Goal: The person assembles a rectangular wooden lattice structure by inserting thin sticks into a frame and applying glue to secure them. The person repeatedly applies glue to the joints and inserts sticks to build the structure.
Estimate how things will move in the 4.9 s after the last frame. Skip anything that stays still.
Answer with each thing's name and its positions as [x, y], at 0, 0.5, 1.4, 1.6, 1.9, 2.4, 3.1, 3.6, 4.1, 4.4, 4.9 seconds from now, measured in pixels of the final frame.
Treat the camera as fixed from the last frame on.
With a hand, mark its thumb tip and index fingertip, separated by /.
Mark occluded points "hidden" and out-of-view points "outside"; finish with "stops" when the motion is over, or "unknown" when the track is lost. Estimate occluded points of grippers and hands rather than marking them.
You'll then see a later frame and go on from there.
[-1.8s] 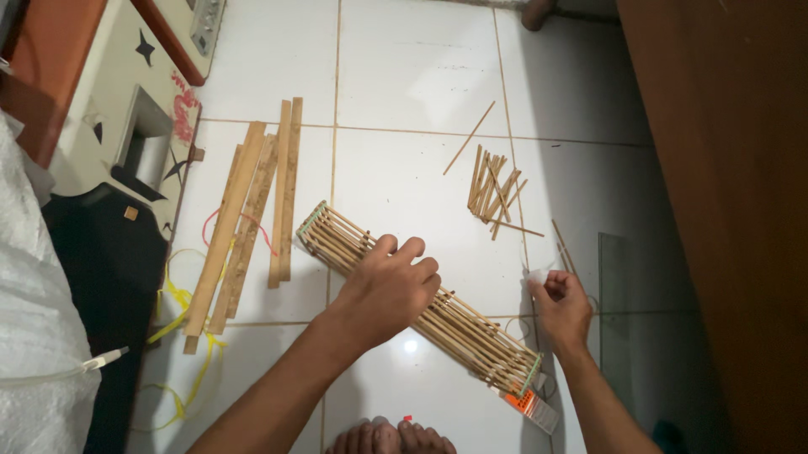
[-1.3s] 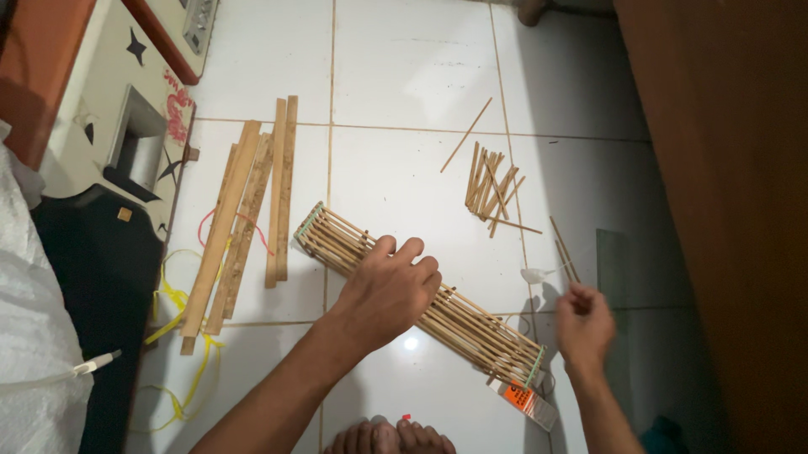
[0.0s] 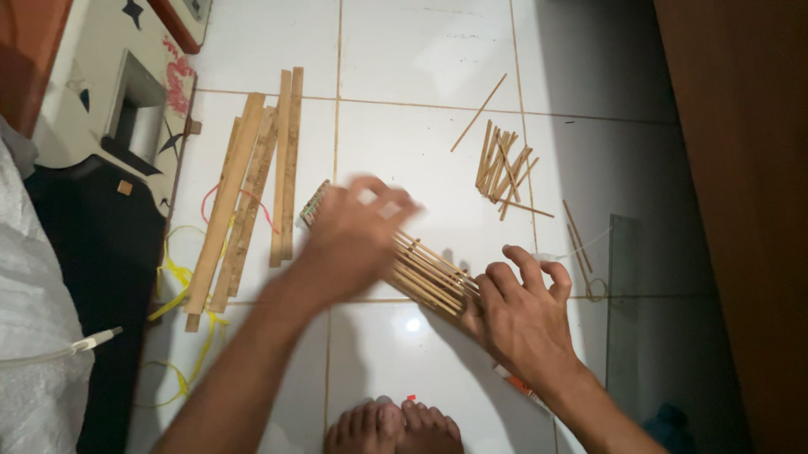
wooden stick lattice frame: [423, 275] [415, 275] [462, 301] [461, 302] [466, 301] [479, 310] stops
left hand: [382, 237]/[414, 208] [352, 235]/[363, 209] [406, 254]/[410, 248] [409, 255]/[412, 248] [427, 272]/[439, 248] [458, 269]/[450, 274] [462, 278]/[457, 282] [457, 277]/[454, 285] [437, 267]/[440, 262] [452, 266]/[446, 270] [459, 273]/[441, 278]
right hand: [472, 300]/[480, 283] [503, 327]/[513, 306] [530, 348]/[539, 321] [532, 350]/[539, 321] [532, 347]/[542, 322] [533, 341]/[542, 321] [527, 343]/[538, 318] [529, 344]/[539, 319] [532, 344]/[540, 318] [533, 346]/[539, 315] [529, 333]/[540, 308]

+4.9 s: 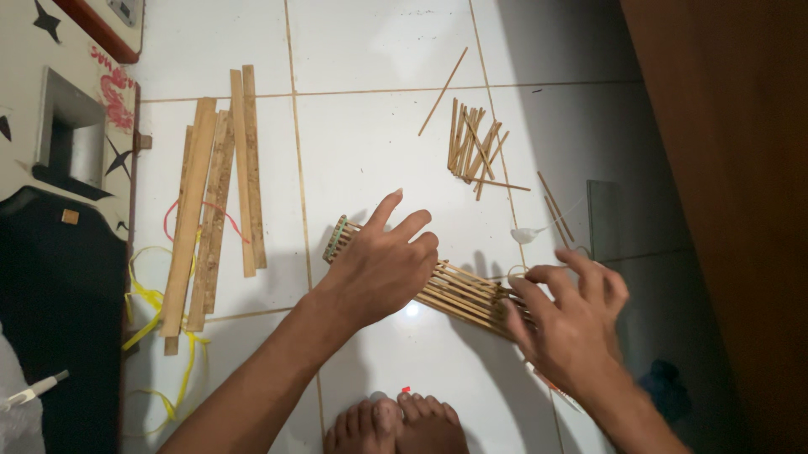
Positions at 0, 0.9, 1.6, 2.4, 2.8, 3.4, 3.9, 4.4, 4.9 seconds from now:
small white glue bottle: [524, 235] [524, 235] [524, 235] [536, 234] [589, 269] [581, 301] [577, 302] [585, 305] [594, 305]
right hand: [507, 312]/[516, 284] [454, 290]/[461, 270] [582, 280]/[583, 269] [534, 238]/[541, 236] [599, 279]/[587, 252] [582, 306]/[581, 288] [580, 311]/[579, 292] [600, 319]/[595, 292] [609, 317]/[607, 291]

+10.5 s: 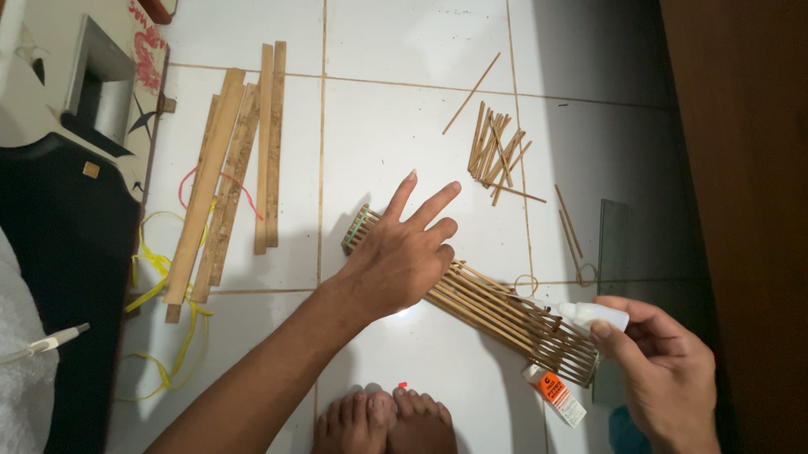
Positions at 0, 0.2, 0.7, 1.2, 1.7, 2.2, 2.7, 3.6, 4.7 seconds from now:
wooden stick lattice frame: [468, 295] [468, 296] [468, 296] [469, 297] [468, 298] [464, 294] [451, 293] [445, 287] [445, 288]
small white glue bottle: [598, 318] [594, 316] [599, 317] [603, 319] [608, 322] [609, 316] [571, 297] [547, 284] [545, 283]
left hand: [440, 258]/[420, 268] [441, 258]/[421, 268] [440, 258]/[420, 268] [439, 265]/[423, 266] [436, 256]/[423, 264] [342, 227]/[382, 193] [360, 219]/[385, 210] [383, 224]/[383, 230] [383, 222]/[379, 233]
right hand: [601, 326]/[601, 306] [599, 324]/[598, 305] [603, 326]/[601, 306] [607, 326]/[605, 307] [611, 331]/[610, 313] [613, 325]/[612, 306] [574, 307]/[573, 287] [548, 292]/[550, 271] [549, 294]/[547, 276]

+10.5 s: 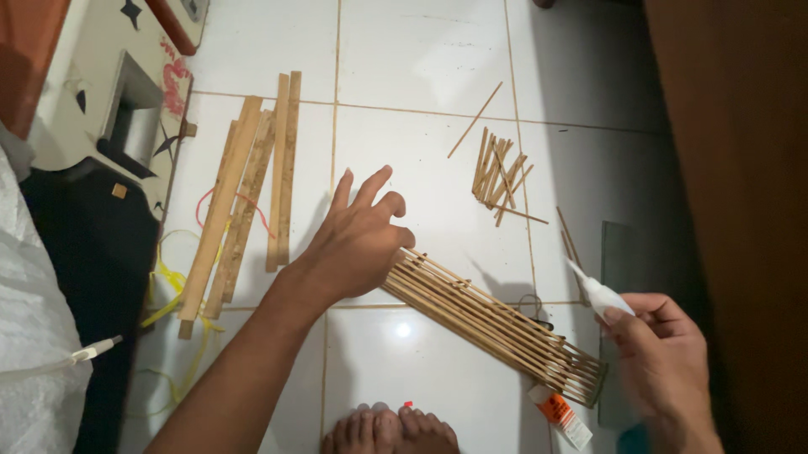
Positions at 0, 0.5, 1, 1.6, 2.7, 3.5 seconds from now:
wooden stick lattice frame: [471, 315] [472, 317] [474, 316] [478, 311] [392, 263] [375, 258]
small white glue bottle: [603, 299] [597, 297] [567, 287] stops
black thread snips: [537, 323] [537, 323] [537, 323] [537, 323] [537, 323] [491, 303]
left hand: [396, 252]/[405, 251] [386, 244]/[410, 228] [400, 328]/[387, 315] [438, 305]/[435, 312] [405, 321]/[391, 310] [377, 317]/[374, 310]
right hand: [612, 309]/[615, 300] [593, 308]/[592, 295] [558, 295]/[571, 294] [614, 361]/[589, 356] [471, 379]/[466, 373] [484, 328]/[499, 316]

